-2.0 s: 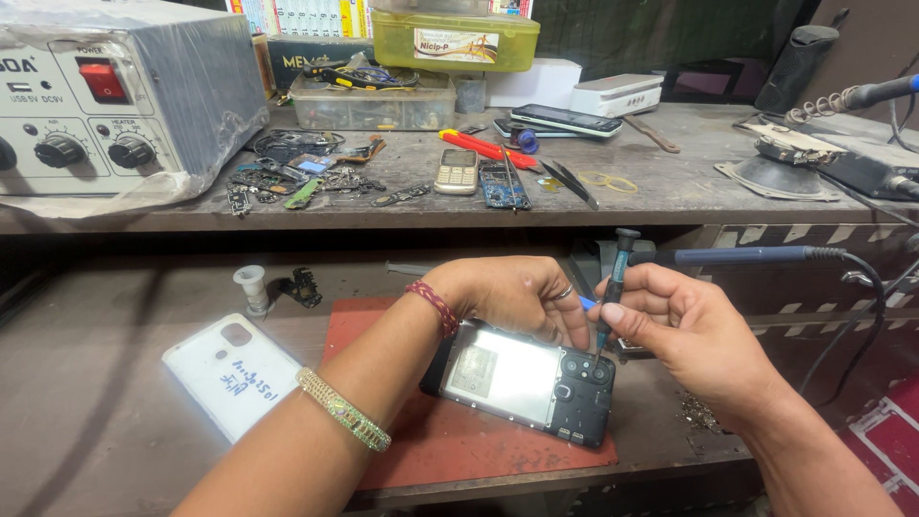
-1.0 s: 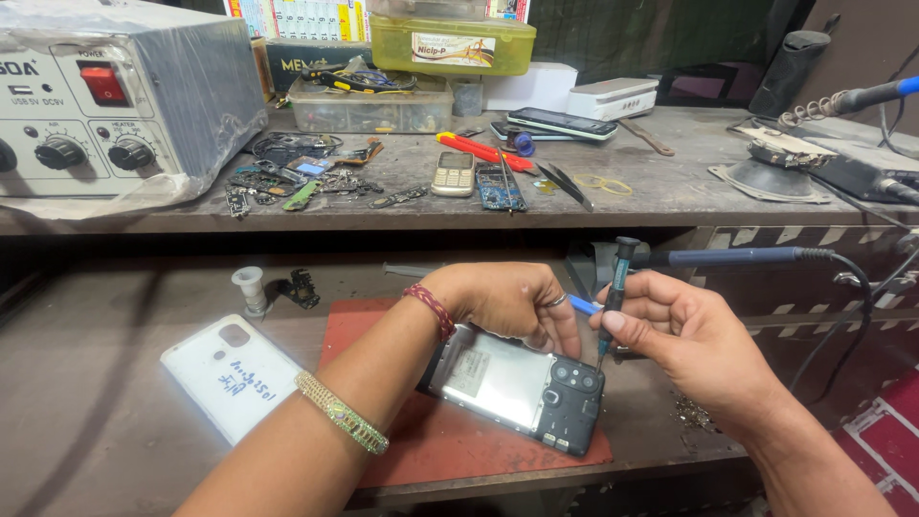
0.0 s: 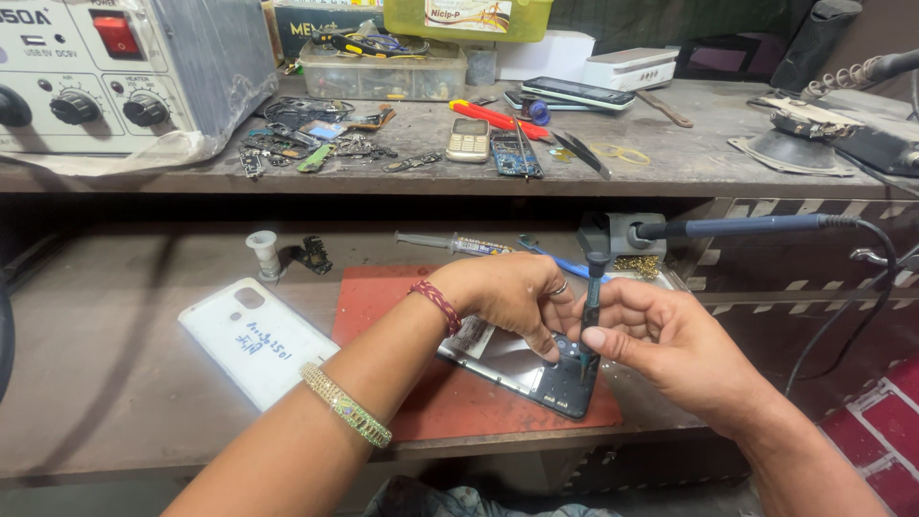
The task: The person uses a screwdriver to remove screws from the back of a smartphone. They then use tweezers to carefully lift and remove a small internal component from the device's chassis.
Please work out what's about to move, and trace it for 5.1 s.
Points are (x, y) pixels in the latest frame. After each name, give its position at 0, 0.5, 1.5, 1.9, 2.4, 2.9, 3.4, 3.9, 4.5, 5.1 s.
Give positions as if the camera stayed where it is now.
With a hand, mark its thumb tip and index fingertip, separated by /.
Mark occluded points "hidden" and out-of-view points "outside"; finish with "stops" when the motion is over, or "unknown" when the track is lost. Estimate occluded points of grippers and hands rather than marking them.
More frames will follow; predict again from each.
black and teal precision screwdriver: (592, 310) (591, 316) (599, 325) (602, 331) (603, 331) (600, 317) (613, 331) (594, 317) (591, 331) (600, 318)
left hand: (547, 363)/(567, 336) (543, 370)/(561, 335) (542, 374)/(567, 340) (581, 326)/(623, 297) (612, 335)/(615, 320) (620, 333)/(587, 306) (617, 320)/(653, 291) (626, 337)/(613, 308) (595, 331)/(617, 308) (625, 334)/(577, 313)
right hand: (586, 338)/(567, 320) (587, 344)/(569, 327) (594, 359)/(580, 339) (601, 362)/(577, 348) (601, 360)/(574, 347) (579, 368)/(573, 348) (597, 365)/(575, 347) (600, 360)/(580, 356) (583, 365)/(560, 311) (587, 376)/(580, 364)

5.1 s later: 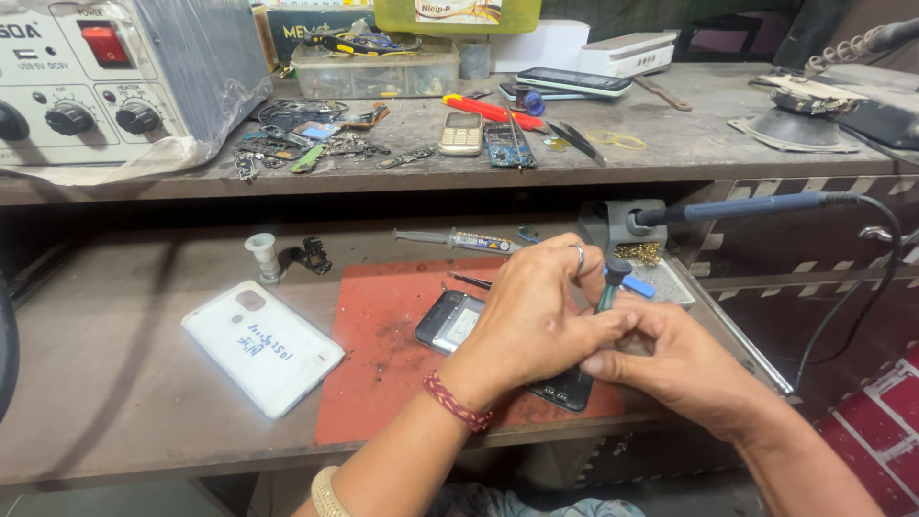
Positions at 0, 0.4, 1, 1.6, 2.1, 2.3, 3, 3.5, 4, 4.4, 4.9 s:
black and teal precision screwdriver: (603, 307) (587, 328) (602, 314) (598, 319) (588, 313) (591, 316) (596, 310) (597, 326) (587, 313) (593, 326) (597, 314)
left hand: (628, 322)/(579, 303) (603, 352)/(637, 327) (651, 356)/(562, 320) (602, 324)/(629, 303) (646, 330)/(557, 318) (632, 343)/(612, 285) (623, 320)/(574, 314) (605, 357)/(615, 331) (653, 342)/(562, 316) (610, 342)/(595, 338) (648, 352)/(574, 325)
right hand: (593, 367)/(586, 355) (590, 356)/(564, 303) (590, 371)/(579, 349) (596, 354)/(566, 312) (592, 364)/(591, 357) (589, 355)/(610, 350) (604, 360)/(589, 343) (594, 343)/(562, 314) (585, 362)/(575, 348) (596, 351)/(572, 336) (582, 358)/(571, 342)

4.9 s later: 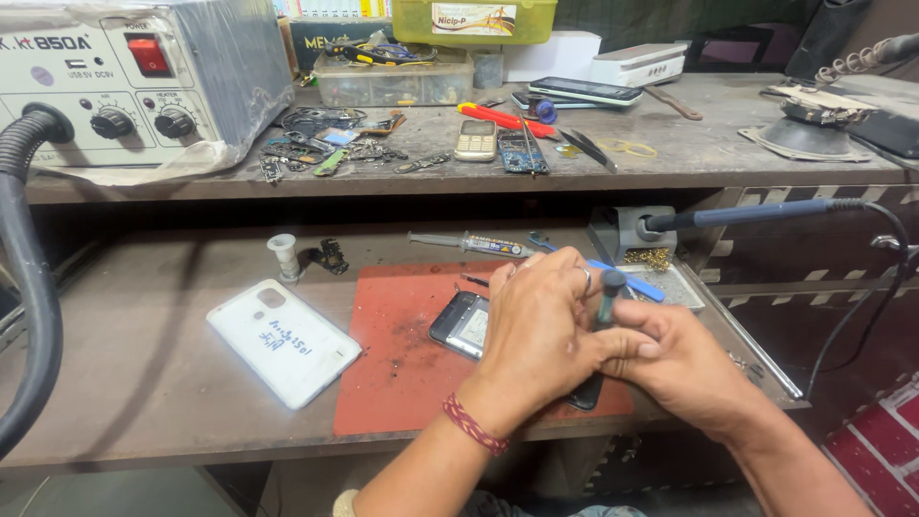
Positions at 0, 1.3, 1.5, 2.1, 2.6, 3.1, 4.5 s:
black and teal precision screwdriver: (603, 316) (600, 311) (602, 319) (600, 320) (614, 322) (612, 322) (585, 306)
left hand: (652, 353)/(580, 325) (629, 328)/(581, 302) (604, 292)/(637, 282) (618, 312)/(644, 281) (652, 342)/(676, 280) (639, 349)/(643, 306) (634, 329)/(595, 285)
right hand: (588, 360)/(577, 344) (590, 346)/(590, 333) (597, 350)/(574, 331) (606, 352)/(579, 329) (604, 348)/(591, 305) (617, 341)/(605, 345) (576, 358)/(570, 337)

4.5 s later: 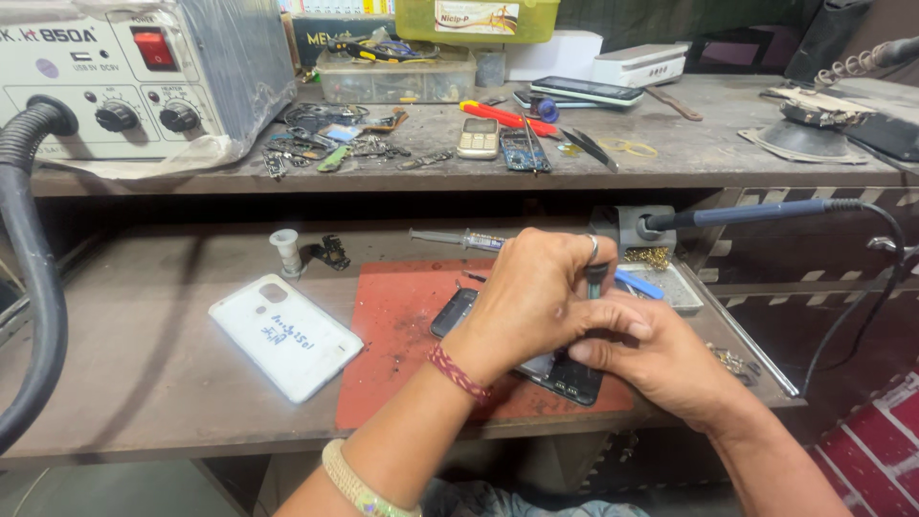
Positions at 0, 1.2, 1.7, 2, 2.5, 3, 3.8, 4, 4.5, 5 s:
black and teal precision screwdriver: (592, 302) (593, 305) (616, 320) (602, 315) (594, 316) (601, 324) (606, 316) (612, 314) (609, 315) (604, 314)
left hand: (641, 324)/(603, 280) (641, 329)/(581, 315) (625, 320)/(632, 318) (615, 325)/(592, 321) (657, 318)/(625, 312) (612, 319)/(651, 295) (655, 327)/(604, 294) (641, 329)/(636, 299) (622, 333)/(618, 308) (640, 335)/(591, 304)
right hand: (582, 354)/(575, 334) (586, 354)/(583, 341) (602, 348)/(582, 316) (601, 353)/(582, 356) (603, 351)/(584, 313) (607, 350)/(578, 332) (603, 353)/(596, 345) (610, 344)/(592, 331) (614, 331)/(587, 331) (597, 343)/(576, 320)

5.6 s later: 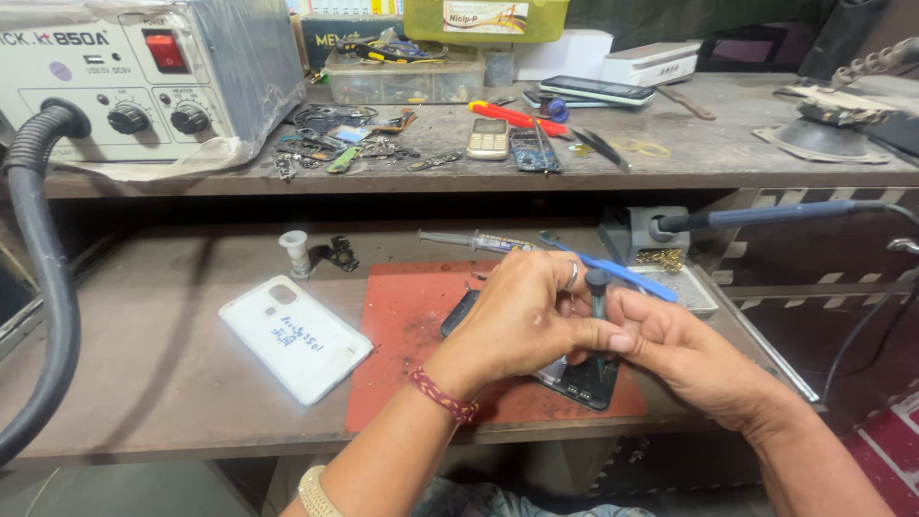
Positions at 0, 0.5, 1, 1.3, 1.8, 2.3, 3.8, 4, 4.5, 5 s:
black and teal precision screwdriver: (599, 317) (597, 311) (610, 321) (606, 315) (611, 311) (605, 326) (615, 319) (610, 315) (624, 306) (610, 321)
left hand: (620, 343)/(589, 326) (657, 316)/(585, 309) (610, 313)/(630, 299) (624, 327)/(592, 300) (634, 317)/(586, 310) (609, 324)/(624, 328) (637, 353)/(591, 328) (650, 354)/(570, 322) (639, 290)/(622, 290) (605, 323)/(612, 312)
right hand: (605, 334)/(574, 328) (602, 361)/(587, 349) (613, 344)/(586, 310) (620, 346)/(589, 330) (597, 351)/(600, 335) (607, 339)/(575, 318) (625, 348)/(603, 339) (641, 332)/(627, 318) (610, 347)/(596, 305) (610, 341)/(590, 296)

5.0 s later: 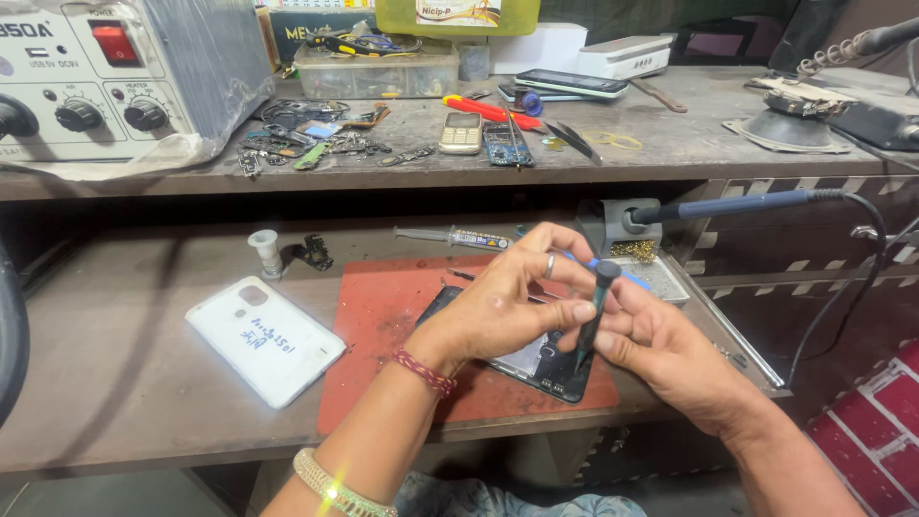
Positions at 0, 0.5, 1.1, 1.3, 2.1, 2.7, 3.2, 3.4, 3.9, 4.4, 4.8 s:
black and teal precision screwdriver: (593, 313) (588, 304) (583, 308) (580, 307) (585, 308) (575, 305) (571, 307) (583, 307) (592, 302) (586, 288) (563, 310)
left hand: (587, 315)/(594, 304) (603, 308)/(561, 300) (590, 317)/(582, 322) (598, 335)/(555, 316) (590, 305)/(608, 296) (597, 322)/(562, 294) (615, 302)/(590, 303) (598, 302)/(587, 266) (602, 295)/(572, 288) (546, 336)/(553, 320) (506, 325)/(518, 308)
right hand: (593, 333)/(573, 289) (572, 337)/(565, 320) (584, 327)/(553, 296) (581, 323)/(553, 332) (588, 328)/(563, 314) (578, 355)/(563, 341) (577, 338)/(558, 310) (588, 327)/(558, 293) (587, 329)/(564, 312) (591, 311)/(592, 290) (584, 323)/(581, 300)

